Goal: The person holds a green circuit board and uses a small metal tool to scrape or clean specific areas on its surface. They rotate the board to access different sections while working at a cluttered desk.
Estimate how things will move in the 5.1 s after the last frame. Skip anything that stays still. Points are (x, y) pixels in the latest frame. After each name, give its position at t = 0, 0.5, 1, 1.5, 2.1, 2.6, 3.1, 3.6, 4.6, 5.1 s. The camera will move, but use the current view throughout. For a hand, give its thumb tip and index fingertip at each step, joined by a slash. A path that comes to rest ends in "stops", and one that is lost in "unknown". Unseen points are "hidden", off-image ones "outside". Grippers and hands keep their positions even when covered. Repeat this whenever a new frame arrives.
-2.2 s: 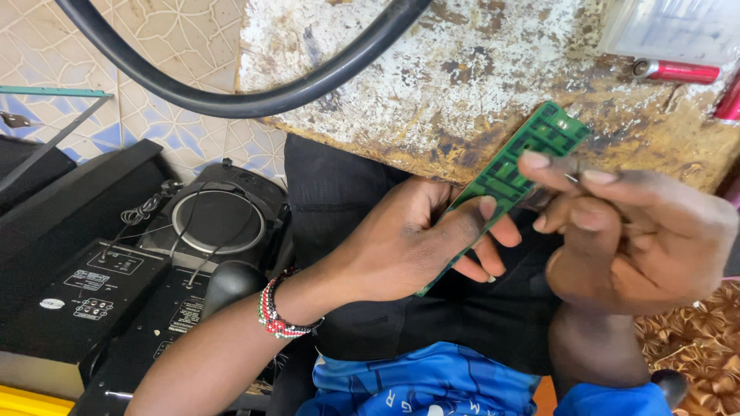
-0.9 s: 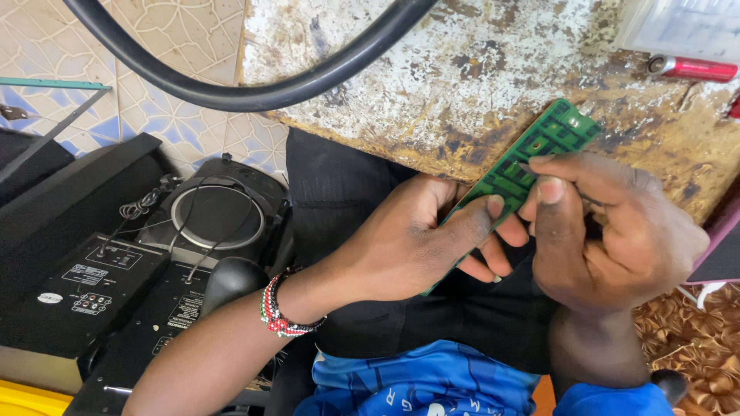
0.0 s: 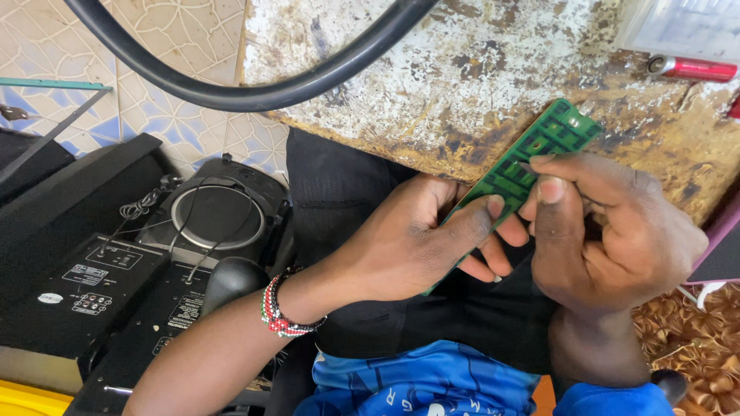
small metal blade tool: (531, 170) (543, 177) (598, 177) (535, 172) (535, 175) (580, 183) (520, 185) (515, 185) (505, 188) (507, 187)
left hand: (505, 206)/(519, 231) (505, 205)/(521, 234) (506, 202)/(519, 243) (506, 203)/(518, 242) (504, 205)/(520, 236) (502, 202)/(519, 240) (502, 201)/(516, 234) (492, 206)/(506, 232) (474, 185)/(500, 249) (475, 185)/(495, 256)
right hand: (556, 173)/(544, 155) (559, 184)/(547, 162) (608, 202)/(625, 178) (554, 182)/(548, 160) (554, 185)/(550, 163) (596, 198)/(594, 170) (538, 195)/(536, 172) (530, 181)/(532, 180) (525, 190)/(518, 179) (527, 191)/(523, 178)

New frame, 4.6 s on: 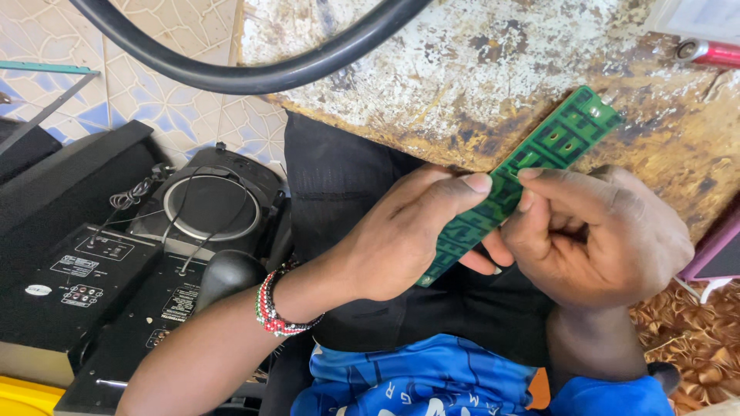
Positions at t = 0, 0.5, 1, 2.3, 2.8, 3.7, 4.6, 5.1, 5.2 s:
green circuit board: (509, 185) (507, 185) (511, 186) (543, 215) (538, 207) (519, 225) stops
small metal blade tool: (517, 181) (518, 180) (595, 198) (677, 192) (700, 195) (665, 197) (653, 198) stops
left hand: (489, 178)/(512, 245) (489, 178)/(506, 252) (492, 181)/(529, 240) (542, 258)/(510, 207) (535, 240)/(500, 196) (512, 211)/(552, 266) stops
right hand: (539, 184)/(530, 172) (539, 185)/(534, 171) (629, 196)/(621, 190) (714, 198)/(699, 182) (735, 203)/(724, 184) (703, 192)/(690, 182) (696, 195)/(676, 184) (691, 196)/(673, 182) (692, 195)/(670, 182)

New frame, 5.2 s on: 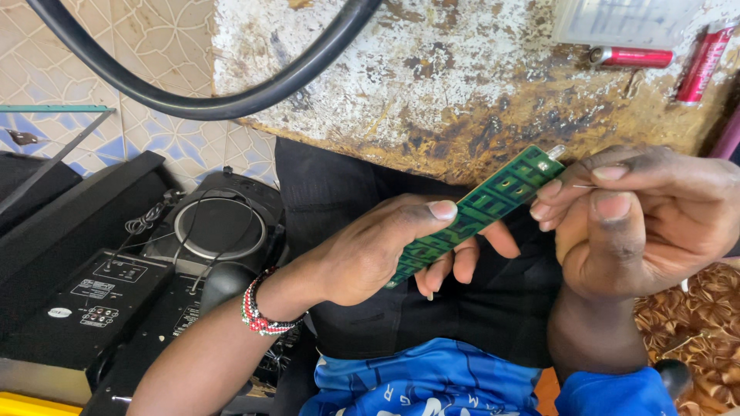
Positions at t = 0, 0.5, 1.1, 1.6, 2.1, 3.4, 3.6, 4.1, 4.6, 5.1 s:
green circuit board: (469, 216) (477, 208) (473, 190) (473, 186) stops
small metal blade tool: (587, 187) (578, 189) (486, 192) (487, 186) stops
left hand: (453, 201)/(509, 252) (457, 199)/(516, 239) (465, 207)/(471, 240) (463, 207)/(463, 241) (462, 208)/(467, 241) (462, 209)/(463, 238) (463, 208)/(465, 239) (468, 211)/(459, 239) (467, 210)/(461, 237) (464, 211)/(467, 237)
right hand: (616, 180)/(604, 171) (602, 192)/(599, 174) (502, 191)/(497, 178) (498, 186)/(495, 176) (501, 180)/(500, 173) (502, 182)/(501, 170) (502, 184)/(501, 171) (510, 179)/(507, 171) (497, 184)/(503, 169) (495, 187)/(501, 167)

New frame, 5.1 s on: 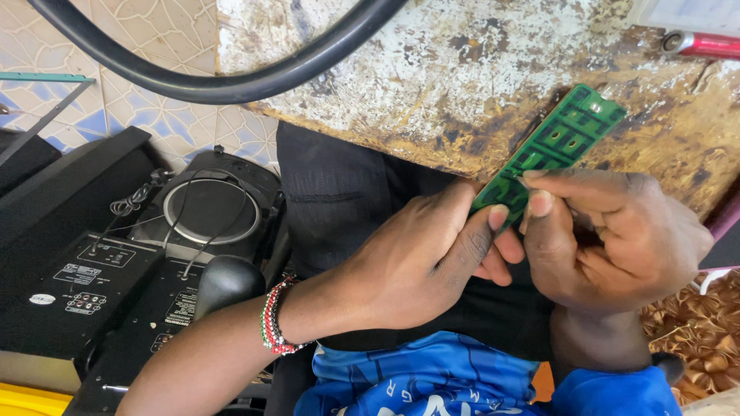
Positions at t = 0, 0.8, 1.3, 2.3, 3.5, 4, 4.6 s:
small metal blade tool: (524, 183) (525, 182) (524, 182) (537, 199) (527, 182) stops
right hand: (535, 189)/(536, 165) (530, 191)/(533, 168) (531, 192)/(534, 169) (568, 193)/(560, 185) (541, 188)/(543, 178) stops

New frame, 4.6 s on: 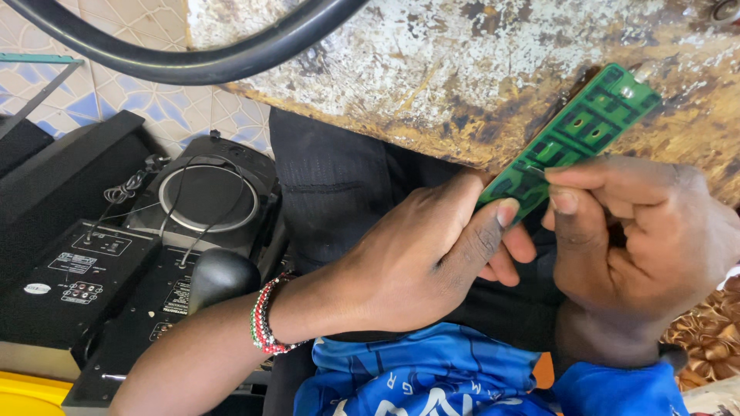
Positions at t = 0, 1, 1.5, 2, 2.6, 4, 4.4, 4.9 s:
right hand: (557, 180)/(555, 167) (559, 180)/(555, 168) (556, 186)/(557, 167) (555, 185)/(558, 166) (557, 184)/(557, 169) (566, 183)/(565, 171) (553, 197)/(559, 161) (551, 193)/(556, 157)

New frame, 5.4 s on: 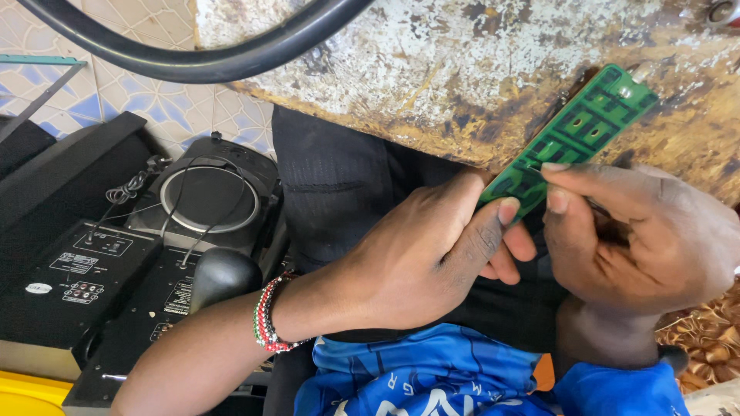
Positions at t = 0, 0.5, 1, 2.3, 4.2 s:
green circuit board: (527, 172) (526, 174) (524, 175) (584, 94) hidden
small metal blade tool: (539, 171) (594, 186) (611, 166) outside hidden
left hand: (516, 211)/(502, 241) (516, 211)/(506, 242) (520, 212)/(505, 230) (582, 133)/outside unknown
right hand: (552, 192)/(554, 159) (629, 203)/(623, 188) (621, 193)/(638, 159) outside unknown

